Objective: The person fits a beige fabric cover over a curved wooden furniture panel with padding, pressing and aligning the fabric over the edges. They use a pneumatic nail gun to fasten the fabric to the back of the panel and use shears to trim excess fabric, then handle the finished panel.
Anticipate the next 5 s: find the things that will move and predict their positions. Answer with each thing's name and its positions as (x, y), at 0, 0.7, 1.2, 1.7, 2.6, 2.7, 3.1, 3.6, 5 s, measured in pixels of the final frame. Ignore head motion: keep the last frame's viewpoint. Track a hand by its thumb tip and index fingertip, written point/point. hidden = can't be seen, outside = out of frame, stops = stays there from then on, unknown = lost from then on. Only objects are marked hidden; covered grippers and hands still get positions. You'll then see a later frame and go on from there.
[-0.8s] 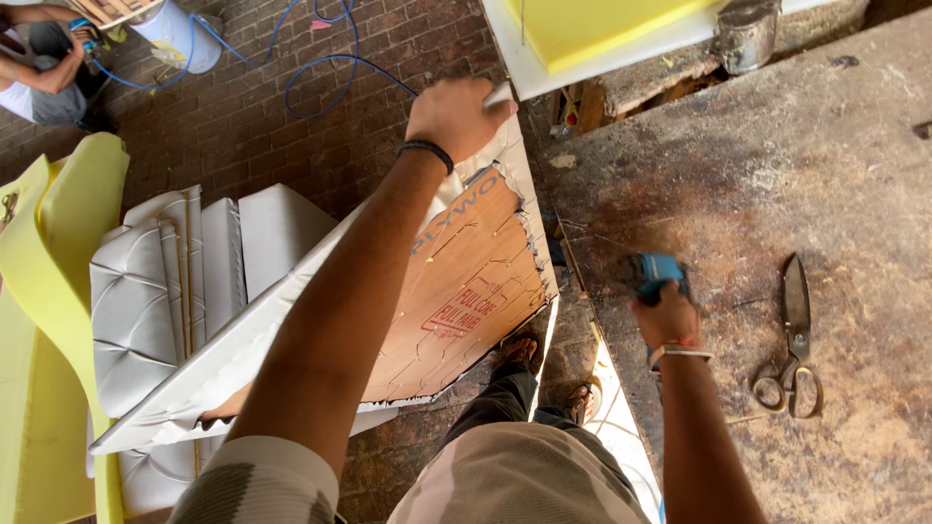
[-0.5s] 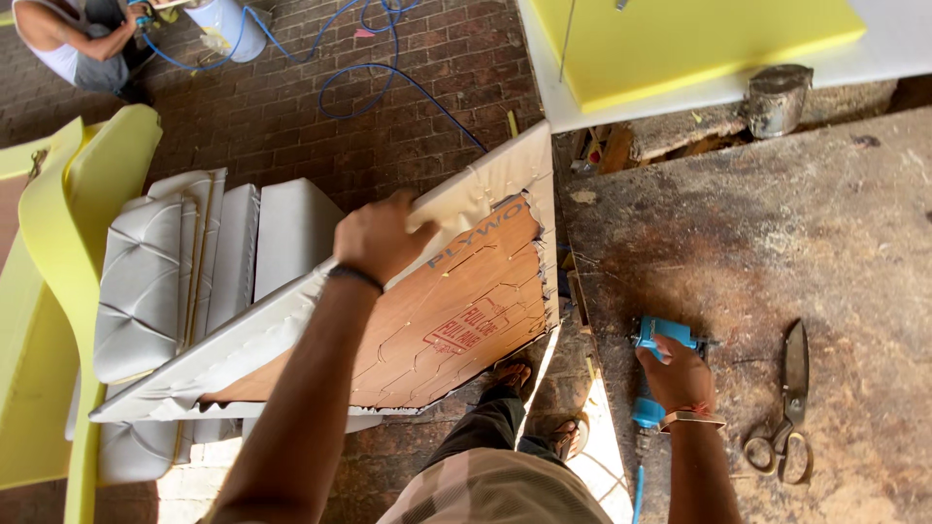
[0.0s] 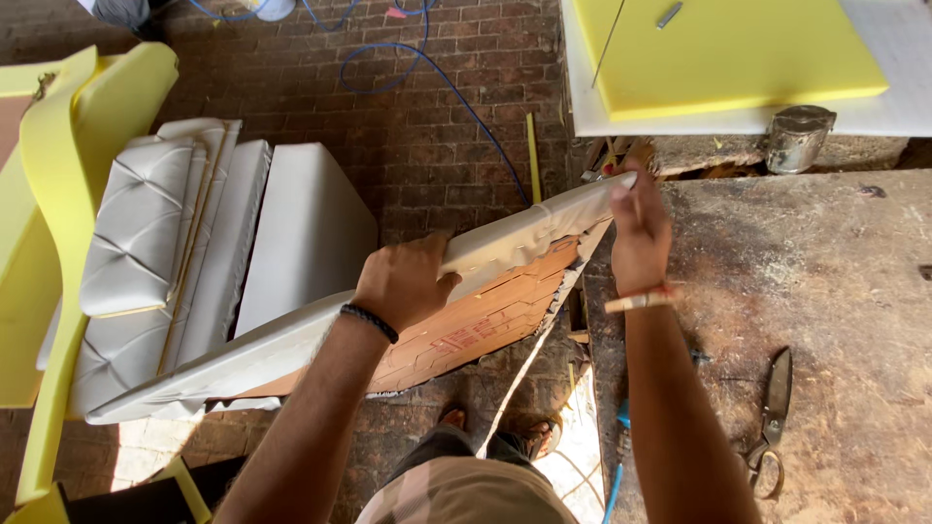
white upholstered plywood panel: (430, 309) (340, 340) (219, 362) (192, 355) (231, 259) (233, 251) (238, 244) (242, 240) (283, 96)
blue pneumatic nail gun: (642, 366) (614, 360) stops
left hand: (457, 278)/(438, 244) (324, 338)/(317, 294) (205, 393)/(177, 346) (205, 376)/(159, 326) (237, 345)/(203, 300) (239, 340)/(208, 293) (242, 330)/(218, 291) (274, 330)/(233, 300) (358, 243)/(324, 213)
right hand: (622, 190)/(634, 169) (463, 178)/(521, 127) (226, 314)/(239, 265) (193, 286)/(191, 253) (213, 288)/(223, 260) (225, 266)/(234, 238) (244, 244)/(250, 220) (257, 227)/(260, 204) (243, 106)/(239, 27)

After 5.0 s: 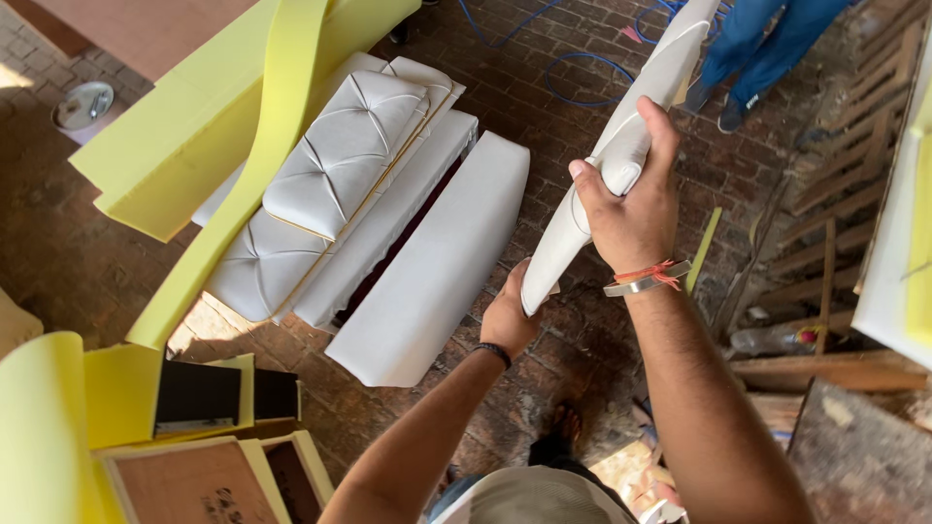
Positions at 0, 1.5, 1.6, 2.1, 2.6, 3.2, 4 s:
white upholstered plywood panel: (612, 167) (651, 161) (651, 161) (651, 161) (651, 161) (651, 161) hidden
left hand: (542, 305)/(528, 258) (439, 349)/(440, 338) (434, 352)/(438, 343) (479, 370)/(486, 364) (534, 490)/(539, 480) outside outside/(647, 523)
right hand: (578, 167)/(647, 100) (507, 334)/(517, 323) (498, 351)/(510, 337) (518, 441)/(537, 428) outside outside outside

